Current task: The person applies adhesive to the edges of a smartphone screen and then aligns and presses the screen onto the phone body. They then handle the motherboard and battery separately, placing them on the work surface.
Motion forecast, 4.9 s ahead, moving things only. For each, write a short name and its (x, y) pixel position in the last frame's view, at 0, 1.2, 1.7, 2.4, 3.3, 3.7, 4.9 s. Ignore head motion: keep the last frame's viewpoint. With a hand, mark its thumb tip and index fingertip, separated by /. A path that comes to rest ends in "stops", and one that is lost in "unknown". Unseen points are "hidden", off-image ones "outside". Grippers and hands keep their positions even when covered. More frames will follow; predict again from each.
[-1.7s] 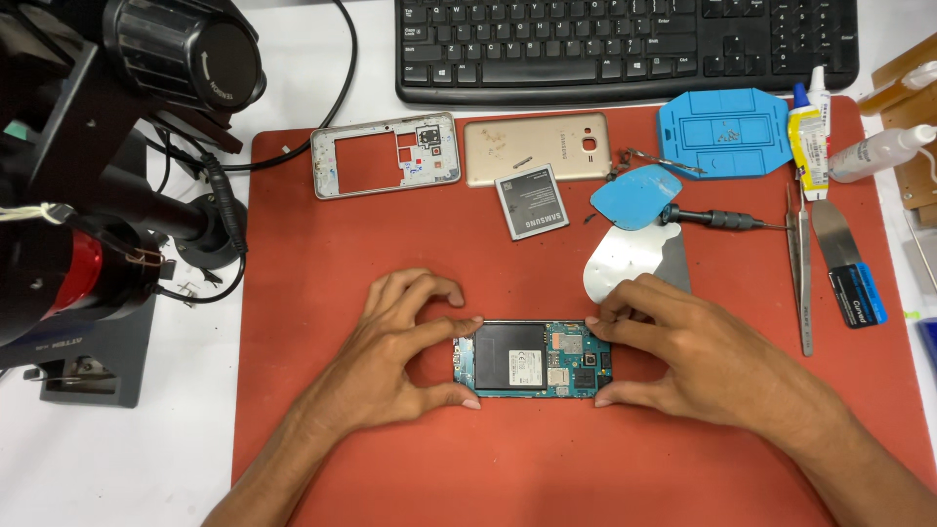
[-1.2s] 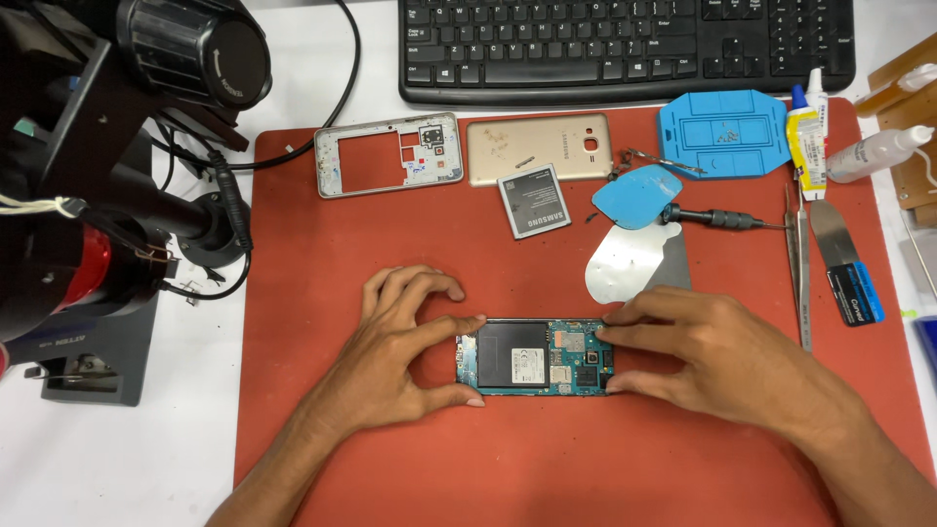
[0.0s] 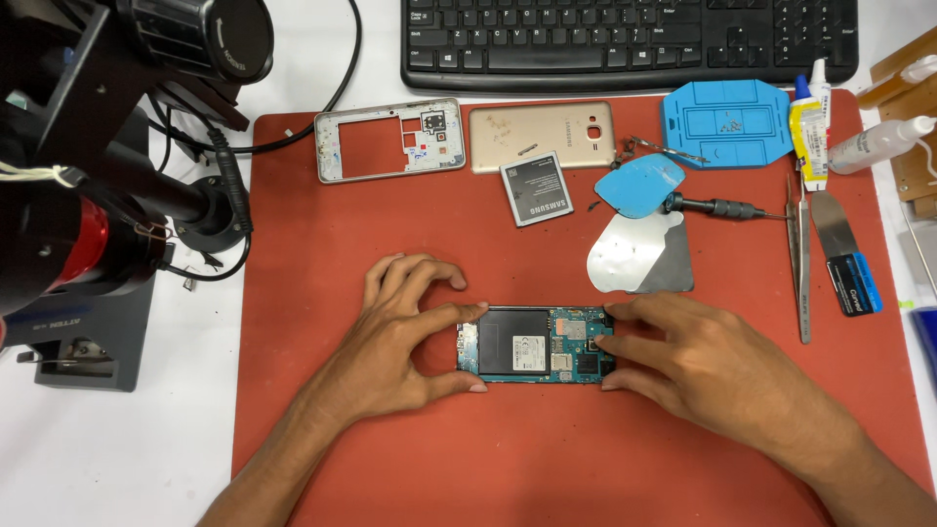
left hand: (487, 389)/(482, 316) (477, 383)/(487, 315) (474, 367)/(482, 317) (494, 342)/(480, 315) (485, 394)/(483, 315) (480, 380)/(483, 314) (492, 384)/(532, 360)
right hand: (606, 379)/(604, 343) (609, 384)/(600, 362) (582, 387)/(586, 363) (564, 400)/(540, 343) (597, 391)/(586, 310) (591, 384)/(584, 316) (606, 384)/(589, 316)

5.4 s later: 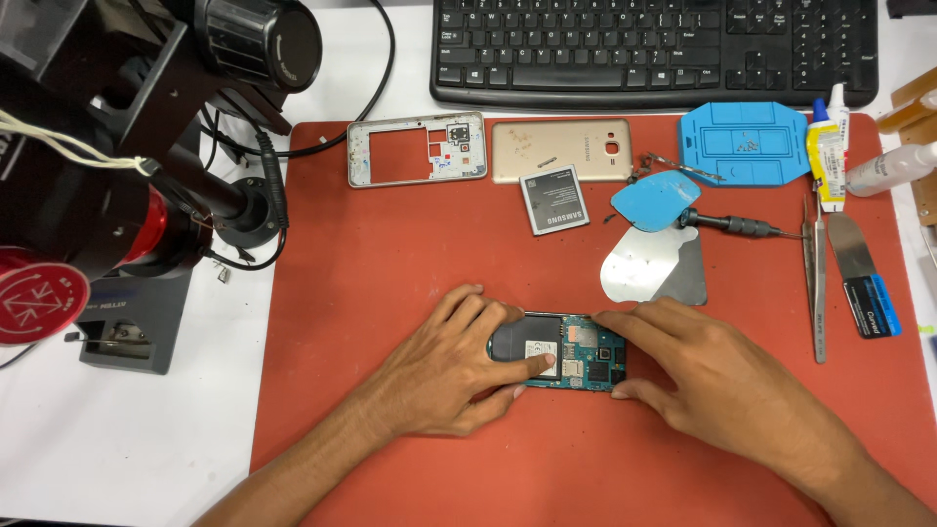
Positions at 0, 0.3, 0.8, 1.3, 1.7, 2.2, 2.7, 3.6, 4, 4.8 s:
left hand: (517, 385)/(544, 364) (522, 385)/(546, 359) (522, 382)/(546, 340) (536, 396)/(516, 328) (583, 366)/(556, 287) (537, 363)/(551, 272) (526, 373)/(544, 287) (517, 426)/(549, 278) (518, 434)/(534, 265) (519, 435)/(533, 274)
right hand: (616, 390)/(596, 324) (615, 393)/(595, 320) (602, 390)/(581, 319) (627, 317)/(630, 269) (615, 312)/(611, 306) (582, 359)/(573, 322) (572, 414)/(546, 310) (553, 425)/(532, 302) (555, 433)/(557, 265) (555, 431)/(549, 277)

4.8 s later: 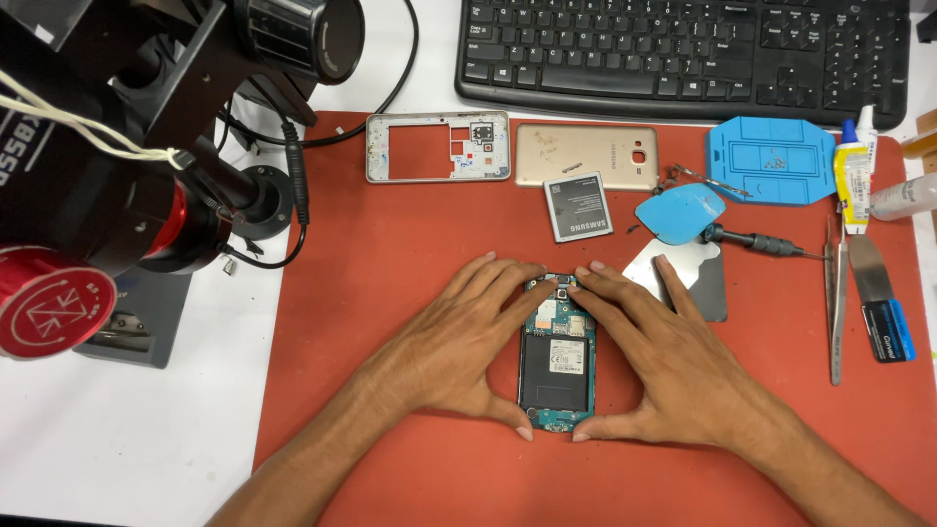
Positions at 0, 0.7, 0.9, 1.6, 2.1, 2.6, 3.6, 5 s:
left hand: (536, 447)/(557, 283) (540, 449)/(554, 283) (539, 448)/(554, 284) (539, 449)/(556, 284) (538, 447)/(547, 279) (537, 447)/(546, 278) (539, 423)/(545, 280) (564, 301)/(548, 269)
right hand: (570, 443)/(572, 287) (569, 443)/(573, 295) (570, 442)/(574, 298) (571, 439)/(572, 298) (571, 440)/(578, 300) (571, 439)/(577, 298) (575, 436)/(577, 302) (620, 313)/(623, 305)

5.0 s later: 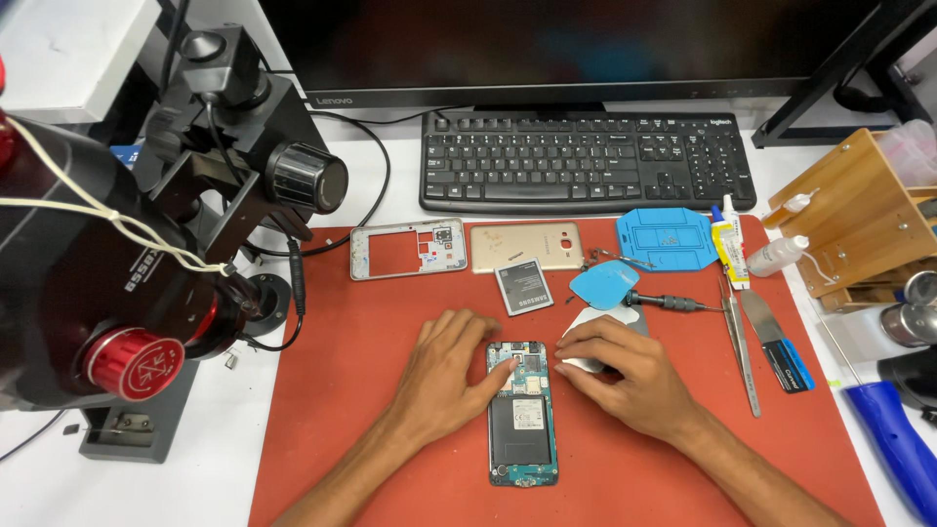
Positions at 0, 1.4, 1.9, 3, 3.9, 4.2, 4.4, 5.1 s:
black and silver Samsung battery: (523, 287) (525, 291) (529, 285) (544, 301) (547, 291) (551, 299) (530, 296) (522, 284)
left hand: (514, 360)/(499, 335) (514, 301)/(515, 276) (511, 297)/(512, 279) (518, 299)/(526, 285) (518, 300)/(519, 280) (529, 299)/(533, 279) (524, 304)/(513, 274) (506, 288)/(500, 271)
right hand: (559, 365)/(559, 357) (541, 301)/(542, 280) (556, 286)/(558, 267) (545, 304)/(556, 299) (556, 311)/(556, 286) (566, 288)/(560, 288) (564, 282)/(560, 266) (577, 282)/(562, 246)

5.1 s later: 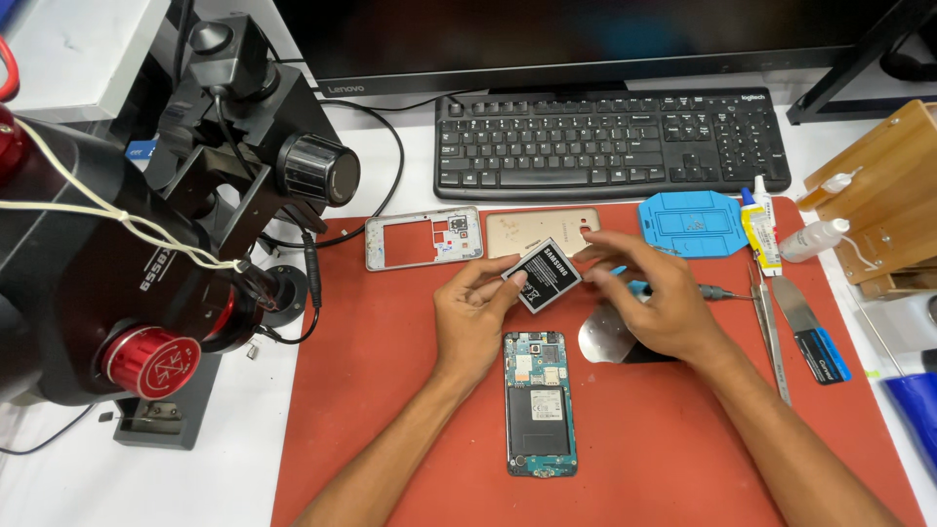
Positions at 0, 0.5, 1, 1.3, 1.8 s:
black and silver Samsung battery: (542, 275) (592, 268) (569, 299) (562, 299) (546, 293)
left hand: (525, 279)/(519, 262) (516, 275)/(517, 277) (529, 315)/(535, 279) (532, 305)/(540, 291) (527, 302)/(532, 285)
right hand: (599, 273)/(584, 236) (614, 257)/(601, 256) (583, 294)/(574, 280) (564, 302)/(560, 286) (552, 320)/(556, 258)

